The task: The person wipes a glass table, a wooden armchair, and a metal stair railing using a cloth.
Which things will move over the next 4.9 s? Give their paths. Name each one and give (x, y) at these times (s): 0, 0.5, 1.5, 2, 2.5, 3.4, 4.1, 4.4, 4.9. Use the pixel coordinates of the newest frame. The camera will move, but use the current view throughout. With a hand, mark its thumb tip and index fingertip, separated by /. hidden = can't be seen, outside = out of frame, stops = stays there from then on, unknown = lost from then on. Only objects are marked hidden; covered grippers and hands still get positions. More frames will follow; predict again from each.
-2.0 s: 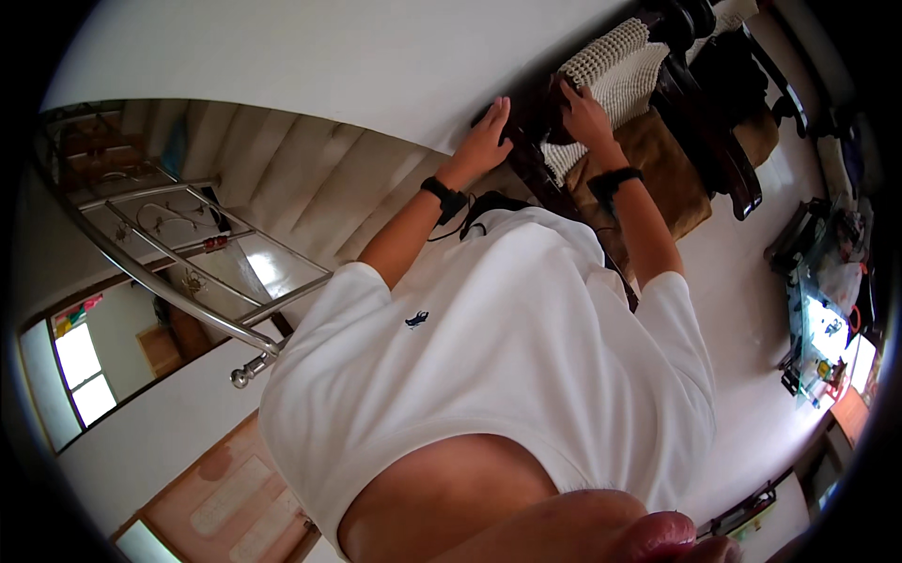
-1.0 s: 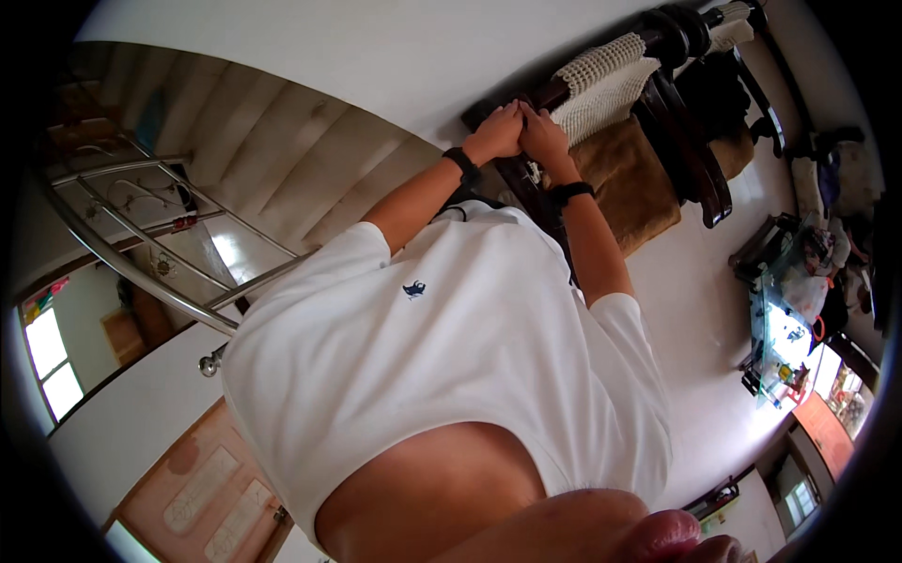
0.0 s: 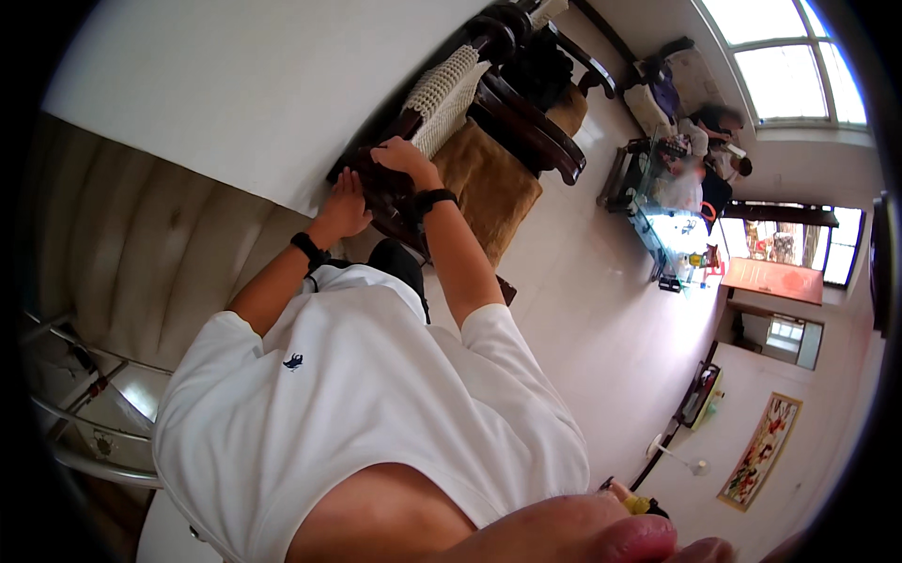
dark brown cloth: (374, 165) (371, 177) (356, 166) (364, 173) (382, 301) (283, 444) (221, 522) (204, 512) (220, 499)
left hand: (366, 212)/(352, 171) (345, 205)/(351, 172) (337, 207)/(352, 178) (345, 209)/(350, 167) (359, 326)/(333, 299) (294, 467)/(282, 470) (245, 534)/(238, 535) (221, 524)/(200, 519) (212, 516)/(201, 494)
right hand: (374, 152)/(377, 150) (376, 171)/(376, 163) (363, 187)/(357, 173) (371, 197)/(361, 174) (368, 293)/(362, 274) (280, 423)/(284, 419) (205, 516)/(196, 506) (193, 504)/(192, 495) (210, 471)/(214, 464)

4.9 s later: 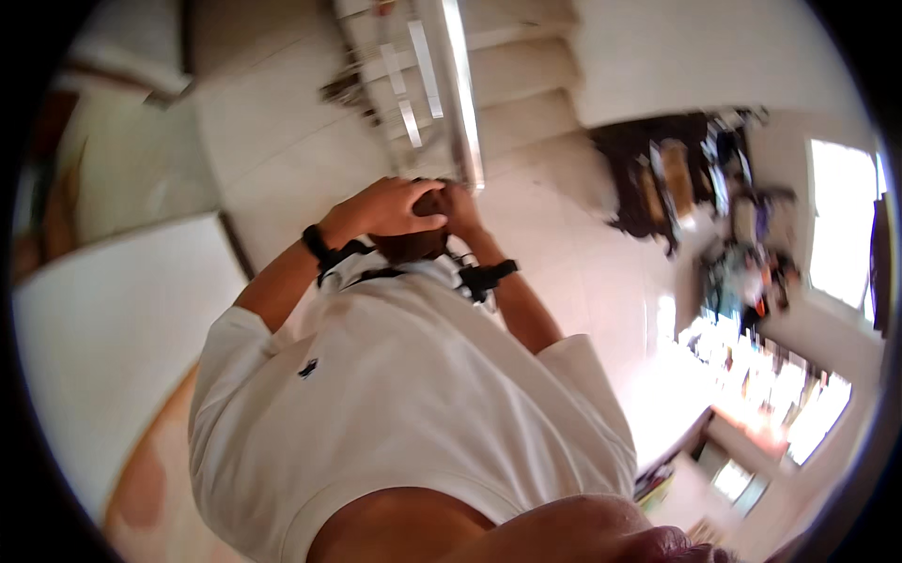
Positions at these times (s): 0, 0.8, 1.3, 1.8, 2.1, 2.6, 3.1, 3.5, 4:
dark brown cloth: (420, 225) (423, 215) (406, 210) (420, 202) (444, 229) (440, 223) (425, 254) (428, 223) outside
left hand: (436, 220)/(438, 187) (455, 149)/(458, 141) (91, 404)/(75, 419) (113, 366)/(88, 396) (130, 312)/(66, 280) (442, 242)/(483, 196) (455, 239)/(462, 231) (415, 214)/(440, 218) outside
right hand: (429, 190)/(431, 191) (410, 230)/(465, 215) (438, 205)/(453, 189) (416, 203)/(448, 201) (471, 225)/(468, 220) (450, 207)/(448, 193) (456, 238)/(455, 227) (423, 218)/(435, 229) outside

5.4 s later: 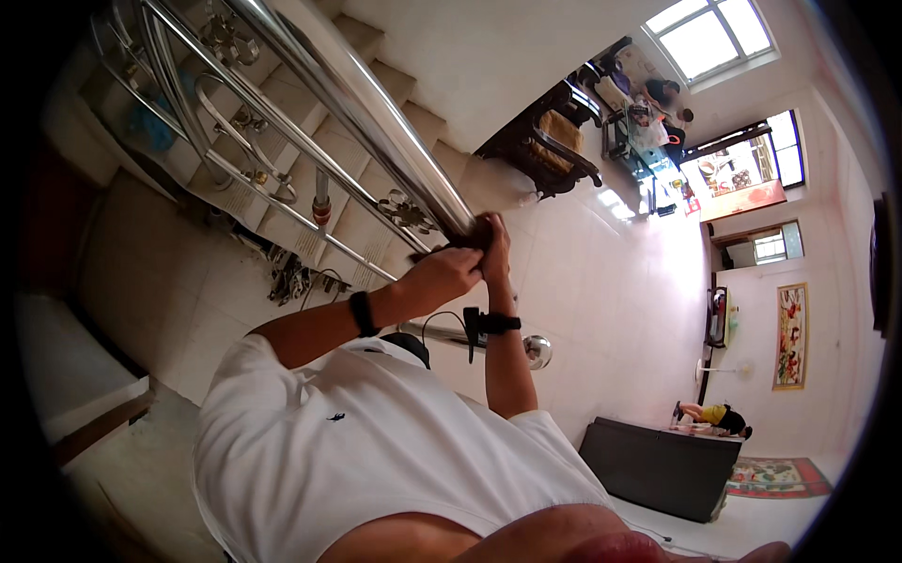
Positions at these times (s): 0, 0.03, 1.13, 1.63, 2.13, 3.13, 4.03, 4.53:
dark brown cloth: (468, 242) (466, 236) (466, 250) (386, 132) (464, 263) (257, 51) (457, 253) (356, 146)
left hand: (463, 282)/(475, 266) (454, 281)/(465, 266) (458, 265)/(446, 256) (400, 132)/(398, 100) (393, 82)/(369, 85) (205, 28)/outside (435, 267)/(458, 259) (351, 195)/(323, 158)
right hand: (488, 221)/(483, 217) (486, 211)/(478, 210) (483, 215)/(467, 219) (367, 173)/(406, 123) (459, 272)/(485, 231) outside (455, 250)/(484, 217) (365, 162)/(410, 109)

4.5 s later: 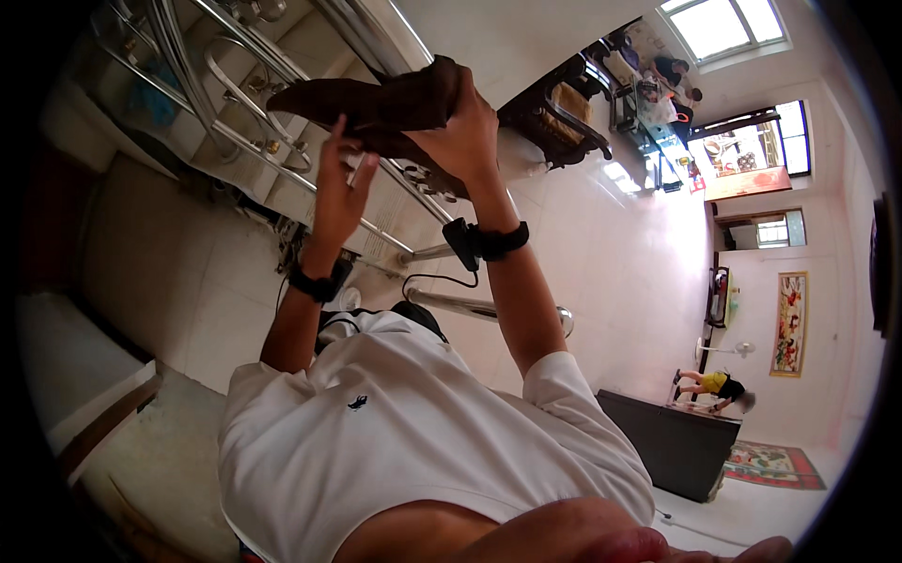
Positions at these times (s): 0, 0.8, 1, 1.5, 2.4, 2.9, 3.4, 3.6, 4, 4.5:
dark brown cloth: (388, 106) (449, 194) (446, 186) (515, 234) (509, 260) (486, 256) (490, 267) (486, 272) (513, 279) (540, 302)
left hand: (379, 157)/(349, 120) (421, 173)/(420, 144) (415, 175)/(410, 151) (525, 243)/(532, 231) (511, 264)/(514, 254) (472, 258)/(465, 256) (487, 274)/(478, 272) (491, 291)/(479, 285) (535, 276)/(535, 282) (534, 346)/(527, 338)
right hand: (398, 122)/(445, 70) (470, 213)/(506, 184) (456, 204)/(484, 168) (510, 240)/(506, 224) (498, 282)/(493, 265) (496, 268)/(509, 251) (496, 277)/(500, 257) (496, 299)/(491, 288) (515, 297)/(515, 284) (533, 314)/(529, 298)

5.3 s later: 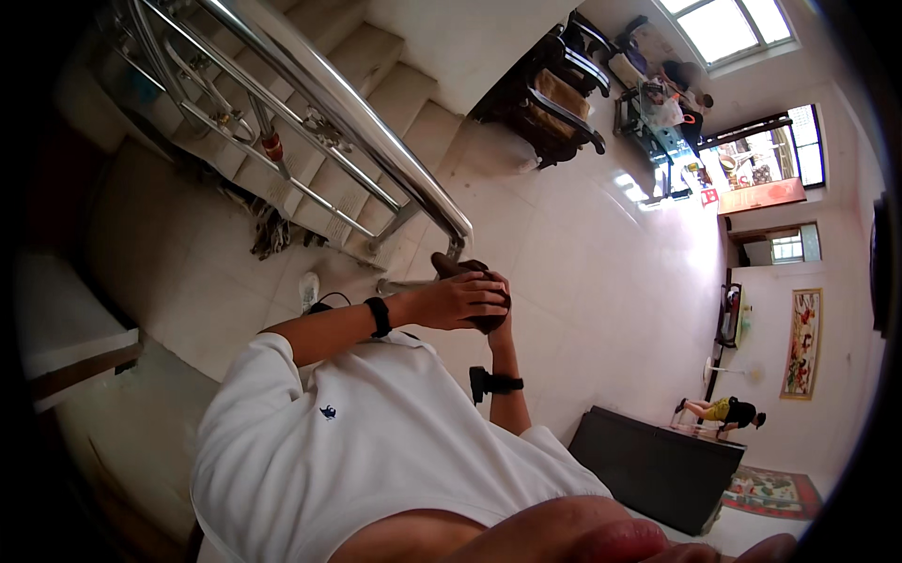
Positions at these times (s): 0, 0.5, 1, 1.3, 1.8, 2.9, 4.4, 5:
dark brown cloth: (476, 289) (463, 283) (431, 265) (393, 180) (324, 95) (420, 215) (238, 20) (227, 49)
left hand: (479, 325)/(503, 311) (443, 286)/(455, 270) (414, 267)/(413, 257) (367, 196)/(378, 173) (292, 130)/(297, 107) (389, 210)/(404, 222) (197, 58)/(212, 54) (204, 64)/(214, 58)
right hand: (492, 290)/(484, 273) (474, 277)/(490, 270) (447, 254)/(458, 250) (420, 174)/(440, 165) (326, 96)/(358, 56) (410, 225)/(467, 192) (242, 26)/outside (243, 55)/(253, 15)

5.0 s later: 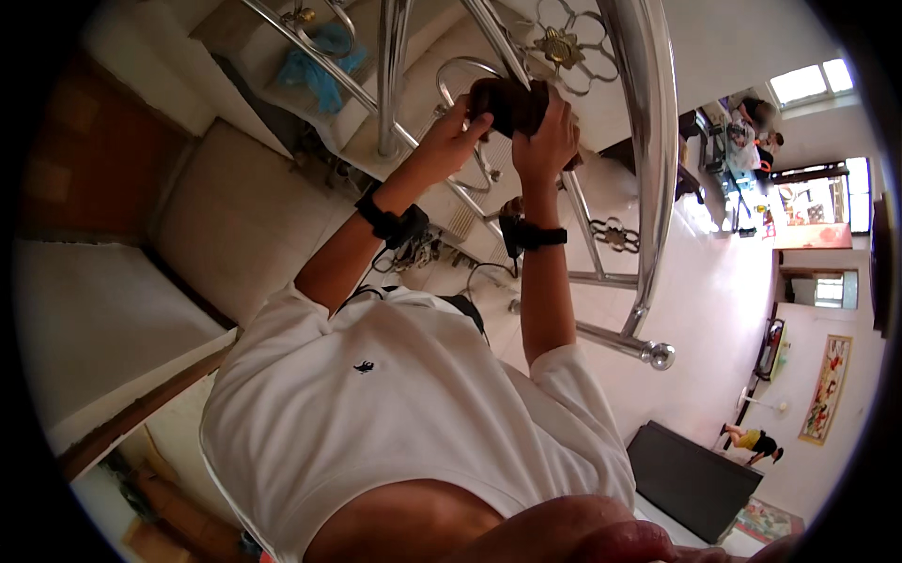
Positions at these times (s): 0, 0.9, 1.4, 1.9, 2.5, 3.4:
dark brown cloth: (512, 107) (495, 148) outside (500, 85) (658, 55) (623, 9)
left hand: (488, 118)/(486, 107) (486, 172)/(480, 128) outside (500, 108)/(499, 68) (656, 36)/(677, 27) unknown
right hand: (524, 120)/(550, 82) (491, 187)/(515, 142) (690, 103)/(677, 104) (655, 112)/(667, 82) (698, 94)/(751, 66) (611, 13)/outside

